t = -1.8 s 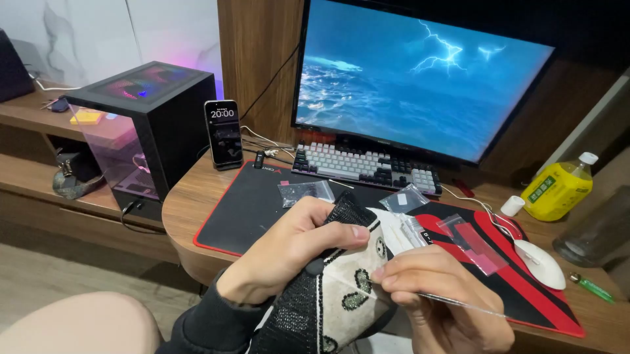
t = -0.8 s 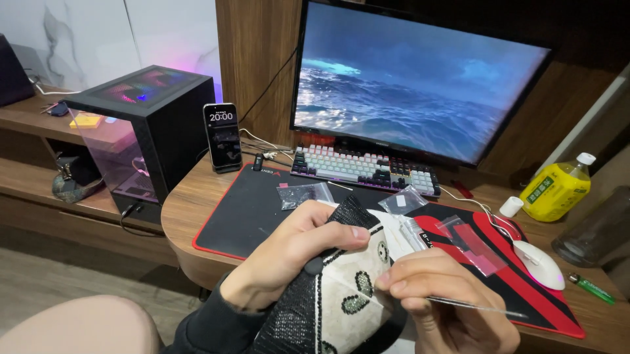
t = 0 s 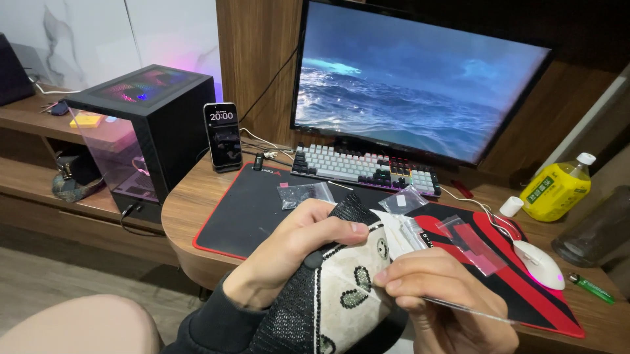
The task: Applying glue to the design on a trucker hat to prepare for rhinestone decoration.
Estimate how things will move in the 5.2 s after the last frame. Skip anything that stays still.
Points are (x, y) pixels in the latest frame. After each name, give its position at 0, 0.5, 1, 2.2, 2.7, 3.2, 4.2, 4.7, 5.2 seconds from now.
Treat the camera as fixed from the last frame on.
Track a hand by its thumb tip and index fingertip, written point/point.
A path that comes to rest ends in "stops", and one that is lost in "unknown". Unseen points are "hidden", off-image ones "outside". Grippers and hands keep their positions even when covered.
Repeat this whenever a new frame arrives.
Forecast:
black and cream trucker hat: (337, 287) (333, 282) (334, 275) (332, 234) (333, 235) (335, 237) (263, 210) (225, 182) (316, 252)
metal tweezers: (461, 308) (398, 227) (375, 210) (393, 214) (392, 216) (394, 215) (415, 221) (375, 240) (379, 242)
left hand: (364, 228)/(327, 232) (354, 224)/(328, 224) (343, 209)/(342, 218) (303, 170)/(309, 192) (307, 172)/(312, 195) (323, 177)/(323, 189) (259, 150)/(260, 157) (206, 129)/(208, 153) (318, 192)/(305, 211)
right hand: (406, 296)/(390, 286) (420, 208)/(396, 223) (364, 232)/(368, 230) (378, 227)/(386, 225) (376, 229)/(384, 223) (375, 229)/(388, 227) (419, 194)/(408, 211) (373, 227)/(377, 222) (387, 238)/(392, 235)

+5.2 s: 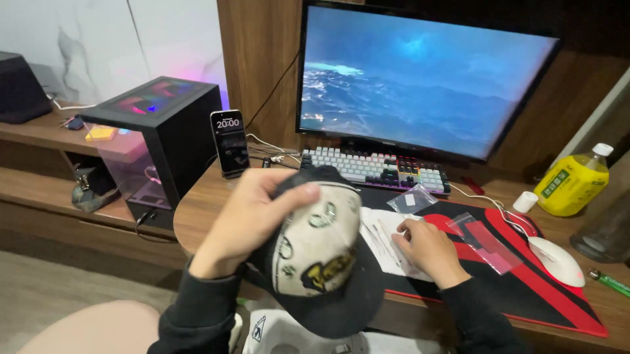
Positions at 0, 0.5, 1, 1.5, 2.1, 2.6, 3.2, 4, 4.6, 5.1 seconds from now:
black and cream trucker hat: (320, 251) (336, 268) (335, 273) (331, 277) (328, 276) (326, 274) (337, 259) (362, 225) (380, 200) (378, 199)
left hand: (320, 192)/(309, 211) (351, 212)/(321, 236) (359, 223)/(338, 242) (348, 232)/(334, 243) (346, 230)/(334, 243) (343, 229)/(330, 241) (322, 179)/(320, 206) (314, 175)/(319, 187) (333, 183)/(352, 191) (335, 187)/(353, 187)
right hand: (396, 236)/(401, 233) (395, 241)/(401, 248) (393, 243)/(398, 242) (392, 243)/(399, 242) (392, 243)/(398, 242) (392, 243)/(399, 241) (373, 217)/(346, 228) (404, 201)/(379, 208) (428, 201)/(402, 195) (423, 203)/(399, 195)

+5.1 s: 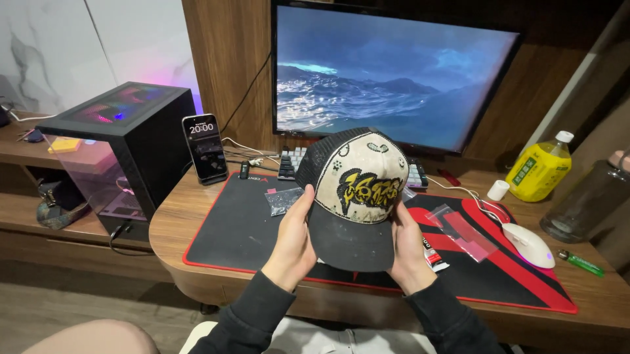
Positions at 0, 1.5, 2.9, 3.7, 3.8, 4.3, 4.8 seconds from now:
black and cream trucker hat: (354, 195) (324, 196) (363, 217) (376, 224) stops
white glue tube: (432, 256) (456, 154) (493, 282) (564, 202) (564, 201) (569, 199) (572, 202)
left hand: (310, 186)/(329, 184) (295, 183)/(292, 172) (325, 197)/(328, 179) (313, 184)/(373, 184) (314, 184)/(369, 182) (317, 186)/(358, 182) (322, 184)/(359, 183)
right hand: (399, 196)/(375, 190) (449, 191)/(475, 115) (422, 272)/(430, 231) (566, 201)/(510, 189) (563, 199)/(512, 188) (530, 193)/(497, 187) (506, 189)/(497, 188)

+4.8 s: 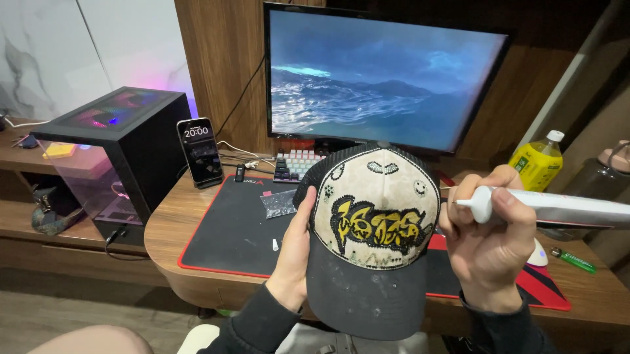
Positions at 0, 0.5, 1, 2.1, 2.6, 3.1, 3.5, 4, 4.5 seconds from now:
black and cream trucker hat: (369, 232) (369, 232) (369, 233) (374, 244) (372, 247) (371, 247) (373, 250) (371, 257) (370, 256)
white glue tube: (556, 209) (554, 207) (552, 207) (562, 232) (563, 234) (561, 224) (560, 224) (571, 204) (566, 209)
left hand: (317, 190)/(354, 188) (317, 191)/(351, 189) (318, 190)/(353, 188) (316, 193)/(341, 187) (318, 194)/(347, 195) (319, 194)/(347, 200) (321, 196)/(347, 208) (322, 203)/(344, 200) (322, 203)/(343, 199)
right hand: (498, 194)/(489, 192) (486, 192)/(484, 194) (487, 188)/(484, 201) (483, 209)/(484, 207) (483, 210)/(488, 207) (476, 201)/(485, 205) (473, 205)/(480, 207) (464, 198)/(469, 207) (458, 200)/(463, 209)

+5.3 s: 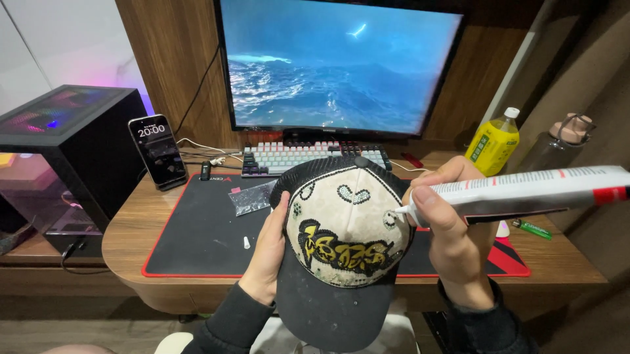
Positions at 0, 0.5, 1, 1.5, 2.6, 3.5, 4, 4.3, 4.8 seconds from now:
black and cream trucker hat: (341, 246) (341, 246) (341, 247) (340, 246) (338, 242) (342, 233) (328, 220) (325, 220) (312, 219)
white glue tube: (520, 195) (518, 195) (518, 195) (518, 196) (510, 221) (514, 217) (489, 258) (464, 277) (375, 316)
left hand: (287, 196)/(315, 193) (288, 194)/(316, 193) (288, 196)/(314, 193) (287, 194)/(316, 192) (285, 193)/(316, 191) (288, 191)/(317, 190) (285, 193)/(283, 228) (273, 197)/(293, 188) (264, 219)/(271, 204)
right hand: (420, 189)/(426, 193) (416, 187)/(421, 193) (417, 190)/(427, 196) (419, 192)/(430, 196) (403, 203)/(415, 200) (427, 203)/(426, 193) (381, 215)/(401, 191) (370, 235)/(397, 214) (306, 292)/(341, 257)

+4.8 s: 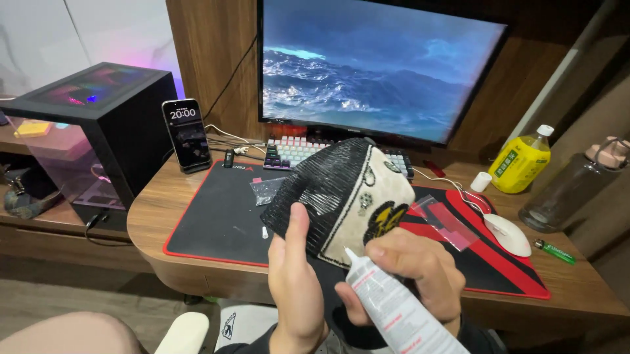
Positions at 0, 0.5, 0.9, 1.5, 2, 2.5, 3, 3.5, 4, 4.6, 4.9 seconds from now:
white glue tube: (404, 317) (438, 311) (422, 309) (427, 307) stops
left hand: (294, 209)/(298, 196) (301, 211)/(315, 209) (302, 211)/(314, 207) (302, 211)/(314, 199) (303, 209)/(317, 211) (303, 210)/(317, 209) (304, 211)/(317, 206) (304, 211)/(320, 210) (304, 211)/(318, 209) (302, 211)/(316, 196) (303, 211)/(317, 201)
right hand: (333, 285)/(372, 254) (358, 265)/(387, 240) (355, 269)/(385, 244) (358, 265)/(389, 242) stops

